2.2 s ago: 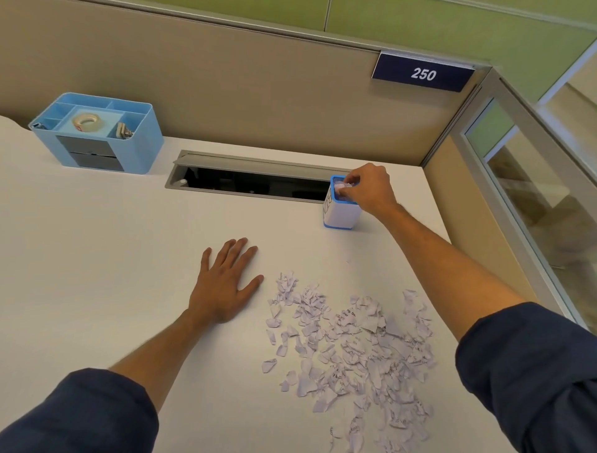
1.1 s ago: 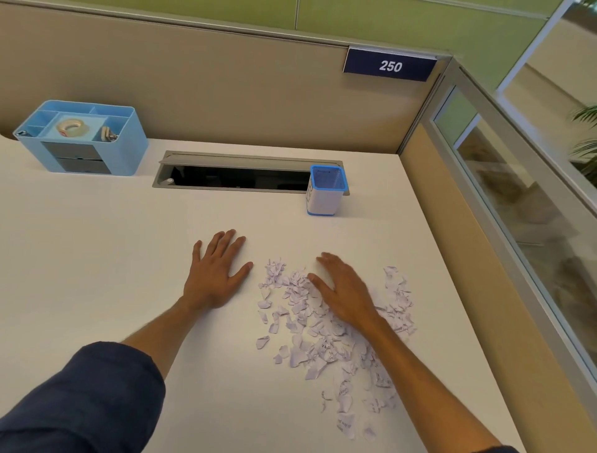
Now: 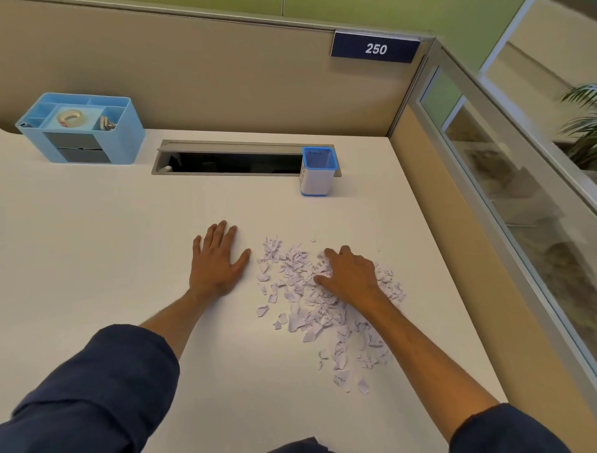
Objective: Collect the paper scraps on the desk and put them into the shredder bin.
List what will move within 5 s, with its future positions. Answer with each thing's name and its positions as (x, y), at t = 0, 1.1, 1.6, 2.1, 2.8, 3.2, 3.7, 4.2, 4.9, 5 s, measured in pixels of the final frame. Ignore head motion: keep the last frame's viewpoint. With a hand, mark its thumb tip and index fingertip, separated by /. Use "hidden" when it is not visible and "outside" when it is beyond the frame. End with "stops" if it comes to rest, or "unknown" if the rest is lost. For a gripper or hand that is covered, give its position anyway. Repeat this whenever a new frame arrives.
pile of torn paper scraps: (319, 306) (329, 298) (329, 298) (329, 298) (329, 298) (329, 298) (317, 301) (319, 304) (313, 299) (311, 299)
bunch of paper scraps: hidden (335, 182) (319, 149) (316, 163) (316, 163) (316, 163) hidden hidden hidden hidden
right hand: (315, 273)/(326, 251) (337, 181)/(337, 174) (319, 147)/(321, 147) (321, 147)/(318, 152) (329, 145)/(322, 148) (311, 233)/(320, 219) (353, 266)/(370, 249) (346, 267)/(363, 246) (350, 307)/(378, 287) (336, 309)/(366, 284)

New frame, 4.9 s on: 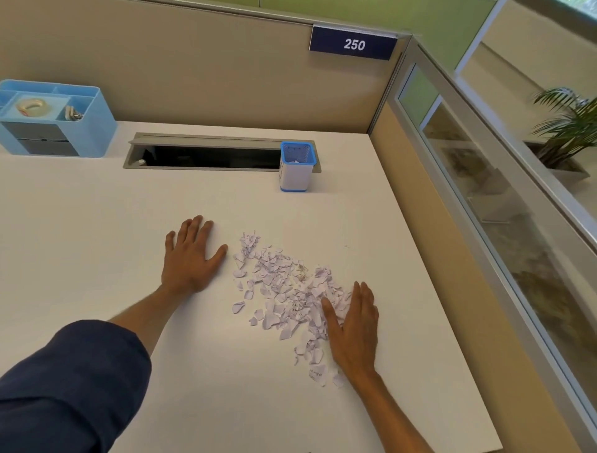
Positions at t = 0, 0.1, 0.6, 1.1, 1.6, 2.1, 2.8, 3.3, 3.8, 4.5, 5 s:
pile of torn paper scraps: (289, 294) (287, 295) (286, 304) (290, 306) (296, 307) (296, 307) (296, 307) (296, 307) (296, 307) (296, 307) (289, 310)
bunch of paper scraps: hidden hidden hidden (306, 282) (316, 249) (313, 163) (293, 150) (293, 159) stops
right hand: (326, 302)/(355, 281) (312, 304)/(343, 279) (297, 291)/(306, 264) (310, 280)/(314, 292) (317, 238)/(318, 233) (313, 157)/(317, 155) (291, 145)/(296, 144) (300, 135)/(301, 139) (306, 157)/(303, 158) (298, 255)/(302, 241) (275, 268)/(288, 239)

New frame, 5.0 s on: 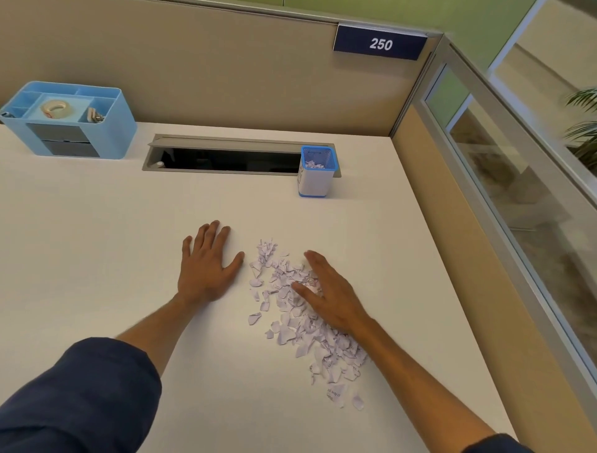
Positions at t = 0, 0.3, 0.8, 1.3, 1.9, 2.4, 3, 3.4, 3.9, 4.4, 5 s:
pile of torn paper scraps: (306, 322) (302, 323) (315, 325) (315, 333) (321, 329) (321, 329) (321, 329) (321, 329) (321, 329) (336, 324) (295, 322)
bunch of paper scraps: hidden hidden hidden (285, 286) (307, 242) (321, 154) (316, 163) stops
right hand: (293, 280)/(307, 248) (252, 264)/(255, 238) (291, 293)/(295, 254) (294, 285)/(291, 285) (302, 241)/(302, 234) (318, 149)/(323, 147) (321, 146)/(316, 149) (318, 148)/(316, 153) (278, 267)/(281, 246) (268, 304)/(266, 290) (278, 332)/(292, 280)

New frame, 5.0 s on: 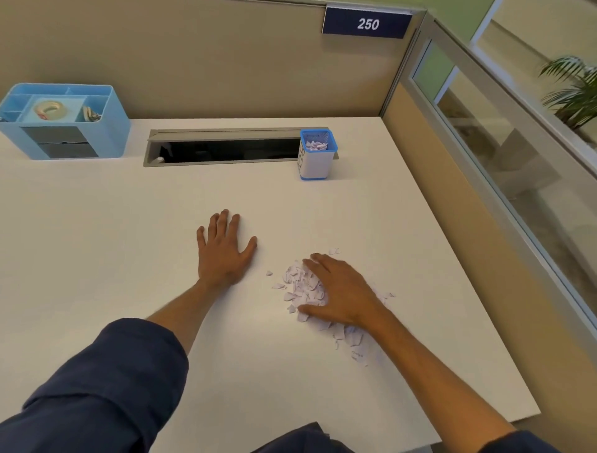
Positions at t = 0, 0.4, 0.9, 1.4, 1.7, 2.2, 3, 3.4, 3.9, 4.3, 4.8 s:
pile of torn paper scraps: (312, 297) (320, 310) (330, 311) (343, 307) (343, 307) (343, 307) (343, 307) (343, 307) (343, 307) (338, 303) (325, 300)
bunch of paper scraps: hidden (304, 285) (311, 279) (343, 224) (345, 156) (317, 142) stops
left hand: (251, 238)/(233, 217) (250, 239)/(234, 218) (251, 239)/(234, 218) (252, 238)/(235, 218) (251, 238)/(235, 217) (251, 237)/(235, 216) (250, 237)/(234, 216) (251, 237)/(235, 216) (251, 243)/(234, 222) (253, 256)/(236, 236) (253, 257)/(236, 237)
right hand: (300, 306)/(307, 257) (309, 289)/(304, 278) (312, 276)/(308, 278) (342, 221)/(339, 214) (342, 157)/(343, 151) (310, 138)/(314, 135) (311, 131)/(310, 134) (324, 139)/(318, 143) (317, 271)/(319, 249) (372, 305)/(395, 276) (337, 300)/(367, 269)

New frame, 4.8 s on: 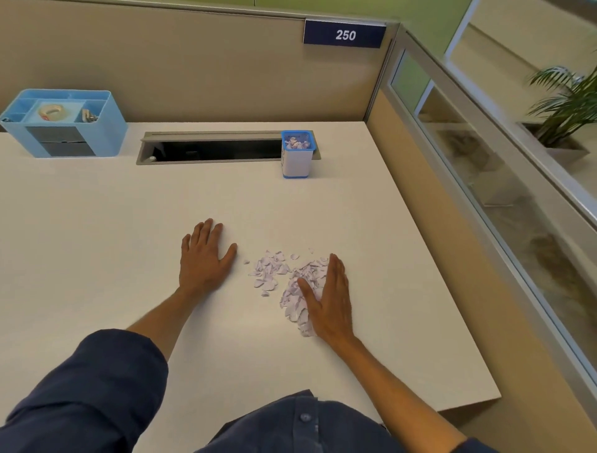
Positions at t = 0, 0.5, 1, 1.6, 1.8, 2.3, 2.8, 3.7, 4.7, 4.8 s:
bunch of paper scraps: hidden hidden (297, 278) (309, 259) (315, 235) (314, 152) (297, 141) (297, 144) stops
left hand: (231, 246)/(218, 229) (232, 246)/(217, 228) (231, 245)/(218, 228) (238, 230)/(226, 210) stops
right hand: (304, 283)/(337, 258) (286, 301)/(323, 256) (303, 287)/(299, 278) (309, 252)/(307, 246) (314, 228)/(311, 220) (312, 145)/(312, 144) (295, 137)/(295, 132) (293, 135)/(299, 133) (293, 143)/(295, 137) (292, 138)/(294, 134)

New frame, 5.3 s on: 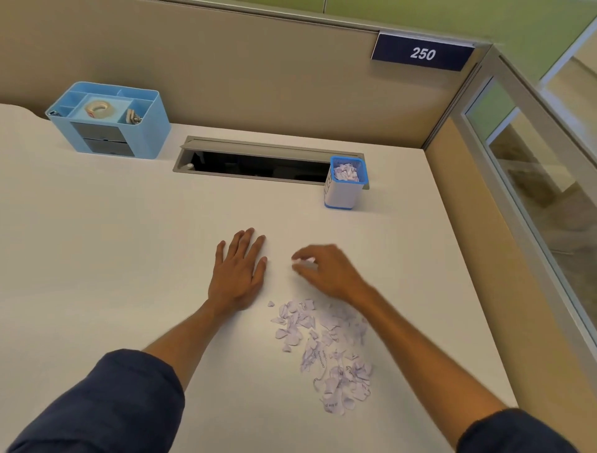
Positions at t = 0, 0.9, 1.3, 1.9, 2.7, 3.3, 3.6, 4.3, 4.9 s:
pile of torn paper scraps: (328, 350) (314, 359) (347, 347) (317, 357) (324, 362) (324, 362) (332, 362) stops
bunch of paper scraps: hidden hidden hidden hidden hidden (325, 350) (344, 332) (368, 196) (350, 171)
right hand: (295, 266)/(294, 260) (302, 329)/(305, 311) (271, 356)/(273, 327) (302, 360)/(306, 323) (328, 396)/(315, 333) (336, 356)/(326, 352) (336, 331)/(333, 322) (364, 184)/(364, 182) (353, 160)/(347, 159)

